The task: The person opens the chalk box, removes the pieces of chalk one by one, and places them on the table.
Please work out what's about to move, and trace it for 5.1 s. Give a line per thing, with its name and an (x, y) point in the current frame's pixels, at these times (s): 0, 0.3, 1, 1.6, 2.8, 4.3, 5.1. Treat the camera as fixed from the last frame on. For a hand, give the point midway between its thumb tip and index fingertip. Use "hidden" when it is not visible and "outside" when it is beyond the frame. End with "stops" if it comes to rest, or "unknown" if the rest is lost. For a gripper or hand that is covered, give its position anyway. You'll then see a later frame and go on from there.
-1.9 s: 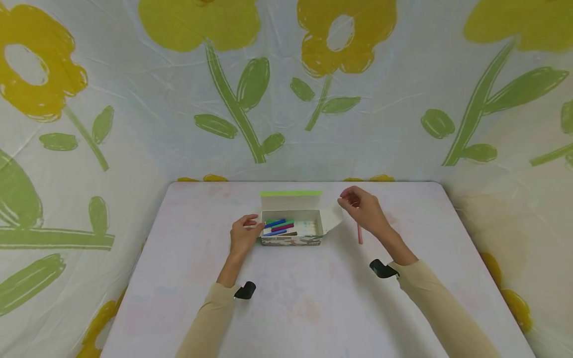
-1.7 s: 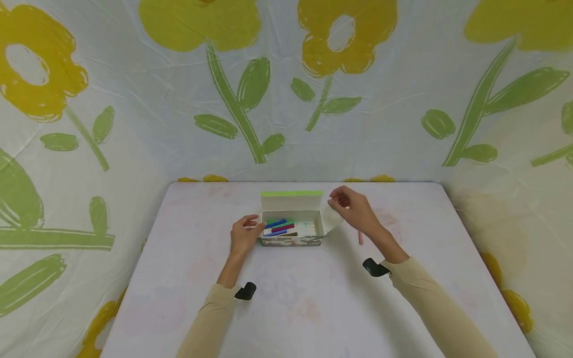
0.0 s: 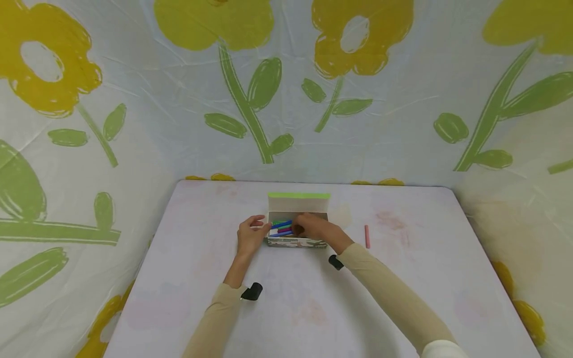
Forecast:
brown chalk stick: hidden hidden (303, 226) (307, 216) (376, 206) (376, 235) (378, 236)
right hand: (306, 237) (305, 236) (308, 231) (322, 222) (387, 212) (390, 233) (369, 206)

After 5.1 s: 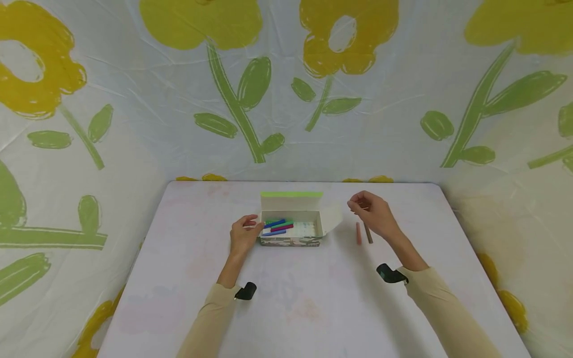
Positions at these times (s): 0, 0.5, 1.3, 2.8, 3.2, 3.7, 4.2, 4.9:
blue chalk stick: hidden hidden hidden hidden hidden hidden (306, 229) (322, 219)
right hand: (359, 204) (333, 206) (300, 225) (295, 236) (302, 236) (299, 232) (306, 220) (330, 205)

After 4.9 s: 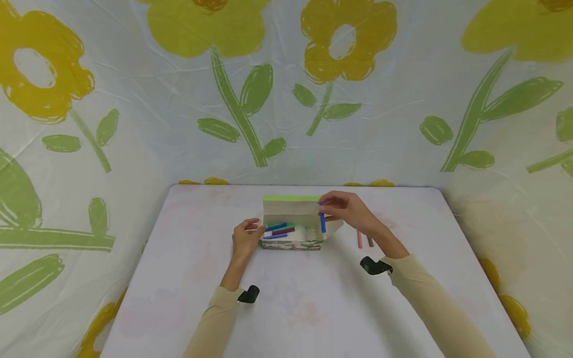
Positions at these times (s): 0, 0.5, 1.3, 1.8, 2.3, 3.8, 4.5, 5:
blue chalk stick: (323, 222) (351, 221) (374, 231) (380, 240) (375, 239) hidden (375, 237) (375, 237)
right hand: (330, 208) (360, 206) (385, 217) (389, 228) (385, 227) (342, 201) (300, 226) (297, 227)

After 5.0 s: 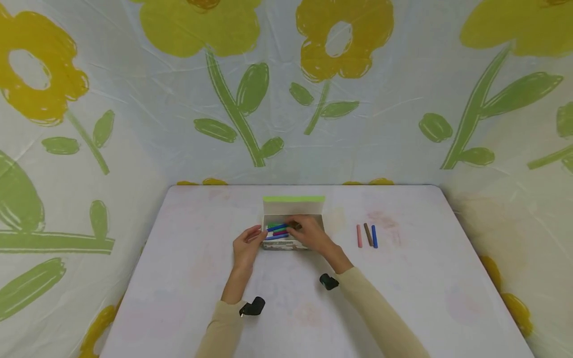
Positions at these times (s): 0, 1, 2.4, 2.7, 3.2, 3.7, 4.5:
light green chalk stick: (281, 230) (284, 232) (284, 234) (285, 234) (285, 232) (296, 224) (364, 202)
left hand: (273, 229) (273, 229) (273, 230) (272, 229) (271, 229) (276, 241) (284, 241)
right hand: (296, 227) (298, 233) (297, 235) (297, 234) (296, 233) (308, 229) (374, 206)

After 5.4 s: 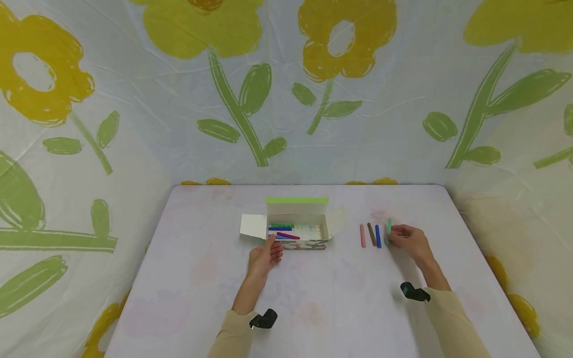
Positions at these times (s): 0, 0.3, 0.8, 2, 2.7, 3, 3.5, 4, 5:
right hand: (399, 232) (398, 235) (398, 233) (335, 208) (301, 225) (296, 228) (295, 229) (296, 231) (291, 234)

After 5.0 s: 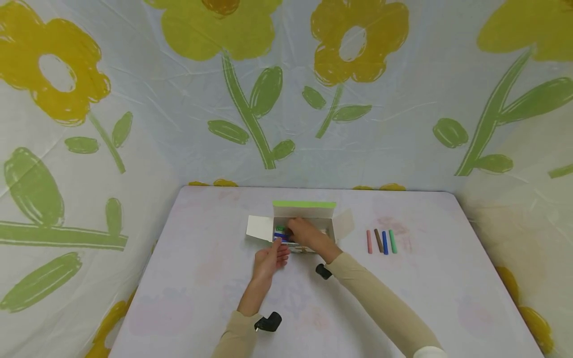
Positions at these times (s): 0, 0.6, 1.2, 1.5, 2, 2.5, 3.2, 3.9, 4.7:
blue chalk stick: (282, 235) (286, 232) (293, 229) (300, 225) (315, 213) (341, 201) (377, 208) (398, 227) (400, 238)
right hand: (297, 236) (300, 236) (306, 234) (313, 230) (329, 220) (353, 208) (388, 213) (407, 231) (414, 244)

